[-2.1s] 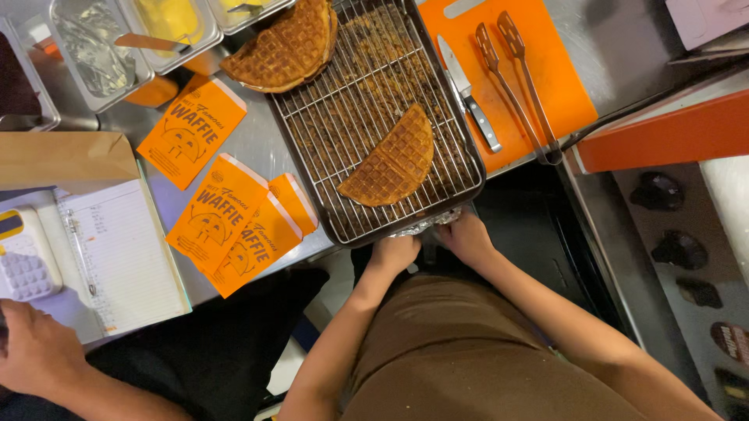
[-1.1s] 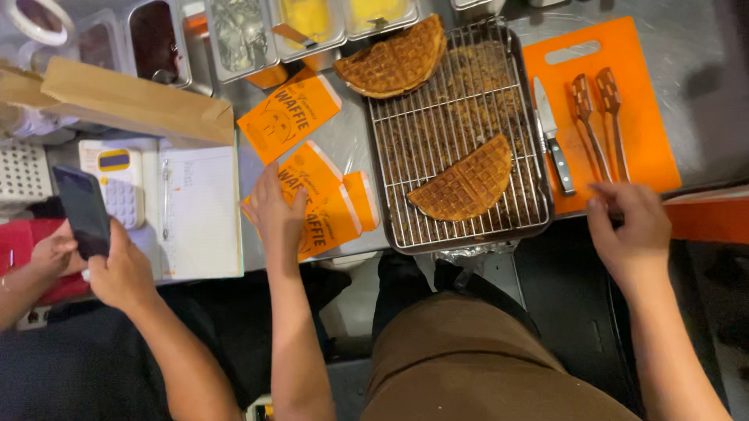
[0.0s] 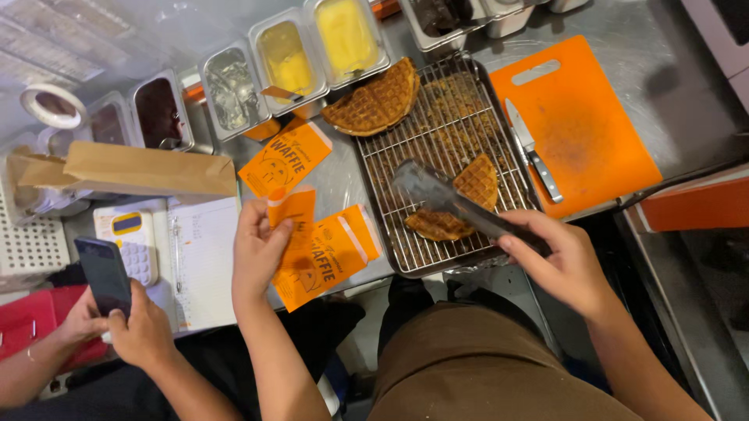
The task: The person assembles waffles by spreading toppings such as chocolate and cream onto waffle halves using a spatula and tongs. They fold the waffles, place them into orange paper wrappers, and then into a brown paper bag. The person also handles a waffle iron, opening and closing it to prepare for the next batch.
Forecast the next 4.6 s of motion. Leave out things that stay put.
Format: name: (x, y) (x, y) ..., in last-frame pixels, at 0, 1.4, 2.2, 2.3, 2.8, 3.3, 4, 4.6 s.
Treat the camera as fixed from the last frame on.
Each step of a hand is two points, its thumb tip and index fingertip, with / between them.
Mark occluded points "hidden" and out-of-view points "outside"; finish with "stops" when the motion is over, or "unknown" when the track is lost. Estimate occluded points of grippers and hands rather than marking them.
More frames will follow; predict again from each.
metal tongs: (468, 210) (512, 247) (485, 275) (480, 273) (534, 293) (489, 292) (510, 217) (535, 185)
folded waffle: (466, 199) (466, 199) (466, 199) (466, 199) (466, 199) (466, 199) (445, 155) (470, 175)
orange paper waffle wrapper: (290, 220) (365, 260) (365, 258) (372, 261) (437, 266) (351, 217) (308, 222) (301, 233)
left hand: (291, 224)/(281, 206) (353, 239)/(364, 221) (353, 245)/(364, 236) (365, 250)/(377, 238) (394, 290)/(363, 218) (323, 221)/(262, 177) (263, 215)/(229, 184) (261, 227)/(228, 195)
right hand: (505, 242)/(500, 218) (562, 274)/(554, 250) (531, 287)/(521, 267) (523, 288)/(512, 266) (516, 299)/(497, 285) (511, 309)/(491, 301) (534, 234)/(519, 248) (575, 211)/(593, 198)

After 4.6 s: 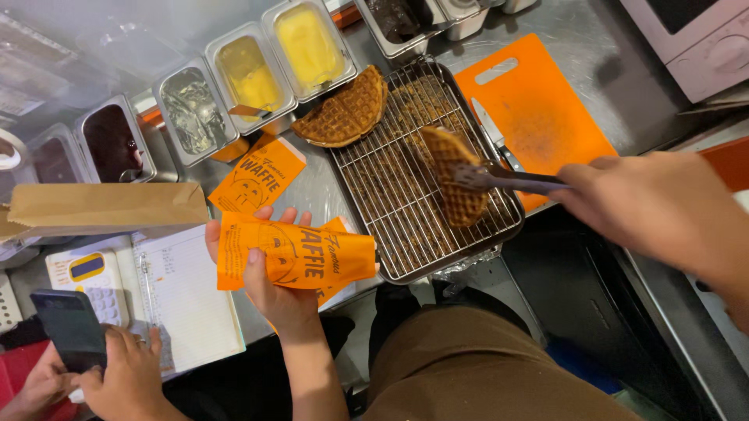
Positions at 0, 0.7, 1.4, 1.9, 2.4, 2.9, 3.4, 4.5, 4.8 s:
metal tongs: (521, 181) (506, 244) (496, 221) (421, 242) (471, 193) (489, 249) (471, 253) (413, 160) (420, 160)
folded waffle: (456, 177) (428, 210) (458, 161) (416, 167) (418, 167) (422, 241) (453, 218) (317, 182) (323, 179)
orange paper waffle wrapper: (295, 253) (286, 260) (258, 241) (273, 256) (274, 254) (262, 235) (380, 233) (290, 225) (293, 220)
left hand: (252, 251)/(212, 221) (238, 269)/(193, 230) (194, 268)/(166, 226) (208, 278)/(184, 240) (207, 275)/(184, 230) (186, 269)/(173, 216) (322, 249)/(316, 188) (261, 248)/(261, 227) (264, 242)/(263, 223)
right hand: (558, 202)/(573, 187) (529, 262)/(533, 241) (506, 240)/(495, 244) (450, 258)/(442, 264) (487, 198)/(489, 213) (524, 253)/(512, 262) (484, 256)/(475, 266) (430, 165)/(428, 179) (443, 164)/(448, 185)

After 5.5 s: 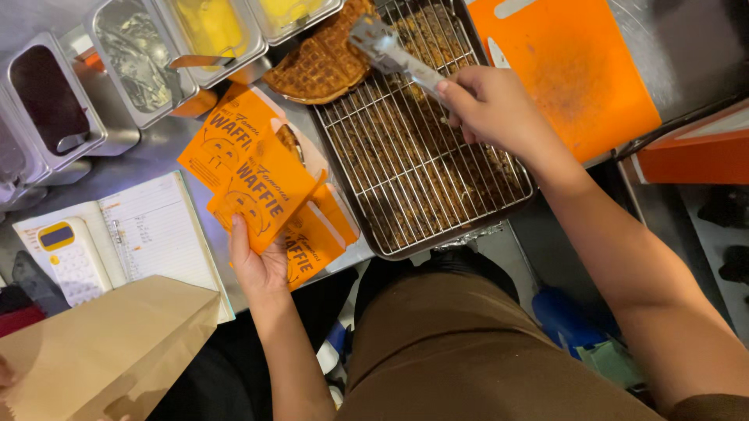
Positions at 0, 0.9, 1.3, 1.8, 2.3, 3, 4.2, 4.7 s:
metal tongs: (419, 72) (409, 101) (389, 87) (463, 182) (466, 194) (452, 231) (487, 257) (453, 131)
folded waffle: (290, 143) (189, 171) hidden hidden hidden hidden hidden hidden
folded waffle: (324, 56) (322, 53) (327, 56) (415, 135) (419, 147) (390, 186) (455, 179) (238, 166)
orange paper waffle wrapper: (264, 189) (203, 196) hidden hidden hidden hidden hidden hidden
orange paper waffle wrapper: (307, 246) (307, 246) (307, 246) (273, 266) (257, 264) (292, 286) (389, 249) (210, 236)
left hand: (233, 218)/(237, 196) (205, 240)/(218, 208) (277, 222)/(278, 216) (301, 227)/(296, 213) (329, 236)/(294, 228) (329, 224)/(328, 225) (336, 227)/(308, 197) (187, 263)/(193, 235)
right hand: (441, 87)/(443, 103) (438, 107)/(443, 132) (408, 100)/(414, 110) (480, 200)/(475, 204) (494, 224)/(485, 217) (488, 262)/(479, 246) (500, 271)/(486, 264) (474, 132)/(466, 143)

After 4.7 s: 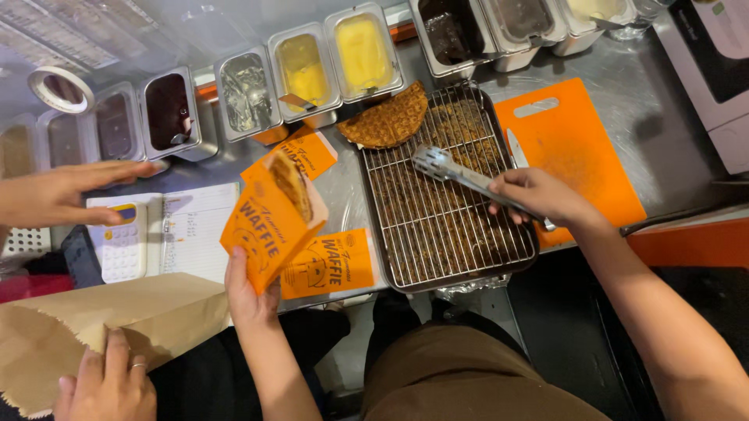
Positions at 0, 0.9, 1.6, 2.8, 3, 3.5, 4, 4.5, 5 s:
metal tongs: (477, 184) (475, 225) (483, 268) (526, 234) (506, 231) (511, 207) (529, 203) (455, 226) (497, 257)
folded waffle: (386, 119) (426, 178) (429, 220) (471, 193) (452, 198) (452, 220) (436, 201) (424, 187) (433, 240)
orange paper waffle wrapper: (329, 263) (322, 257) (333, 260) (346, 239) (348, 238) (349, 236) (336, 230) (346, 223) (345, 215)
left hand: (236, 248)/(245, 228) (378, 254)/(355, 248) (366, 263)/(360, 265) (372, 239)/(367, 241) (366, 242)/(363, 246) (370, 242)/(368, 245) (368, 242)/(366, 245) (378, 231)/(374, 235) (376, 222)/(378, 223)
right hand: (495, 186)/(487, 196) (500, 248)/(494, 245) (511, 292)/(502, 286) (561, 257)/(556, 243) (556, 273)/(557, 246) (546, 197)/(548, 198) (557, 230)/(555, 247) (468, 250)/(464, 255) (524, 283)/(525, 256)

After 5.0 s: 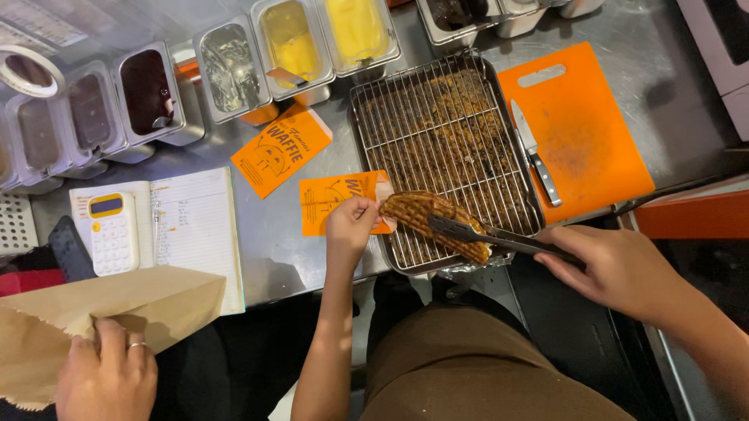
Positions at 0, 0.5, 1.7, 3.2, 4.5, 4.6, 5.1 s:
metal tongs: (506, 240) (500, 237) (426, 104) (440, 88) stops
folded waffle: (437, 225) (451, 241) (265, 175) hidden hidden hidden hidden
orange paper waffle wrapper: (343, 203) (384, 183) (236, 207) hidden hidden hidden hidden
orange paper waffle wrapper: (281, 149) (281, 149) (281, 149) (386, 232) (392, 234) stops
left hand: (375, 206)/(377, 207) (426, 222)/(419, 217) (225, 241)/(230, 220) (409, 257)/(404, 234) (247, 115)/(255, 88) (256, 126)/(258, 93) (259, 126)/(252, 100)
right hand: (535, 266)/(535, 238) (530, 254)/(525, 243) (455, 120)/(453, 96) (485, 225)/(487, 190) stops

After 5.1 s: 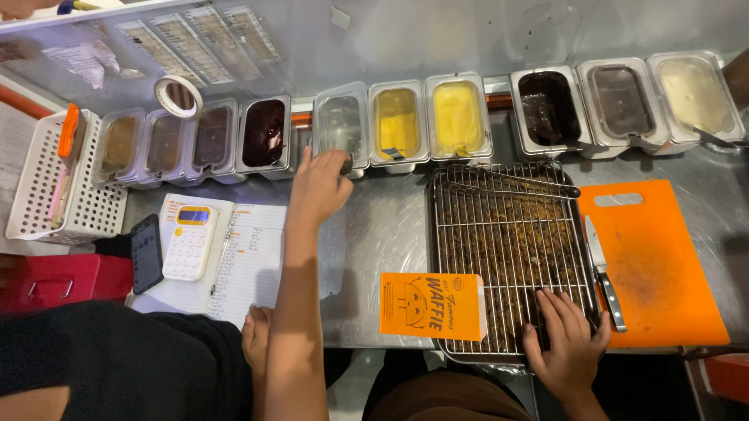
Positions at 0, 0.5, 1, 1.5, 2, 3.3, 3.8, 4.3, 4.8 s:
clear plastic container lid: hidden hidden hidden hidden hidden (268, 120) (290, 125) (290, 125) hidden
left hand: (346, 178)/(348, 156) (350, 175)/(347, 152) (339, 173)/(347, 151) (347, 165)/(349, 140) (220, 67)/(212, 40) (273, 153)/(273, 147) (252, 150)/(209, 143) (504, 258)/(511, 240) (620, 353)/(632, 351)
right hand: (530, 327)/(544, 295) (528, 325)/(542, 293) (528, 323)/(541, 293) (527, 322)/(541, 291) (526, 317)/(538, 289) (524, 323)/(538, 292) (534, 329)/(550, 297) (555, 333)/(571, 314) (618, 418)/outside

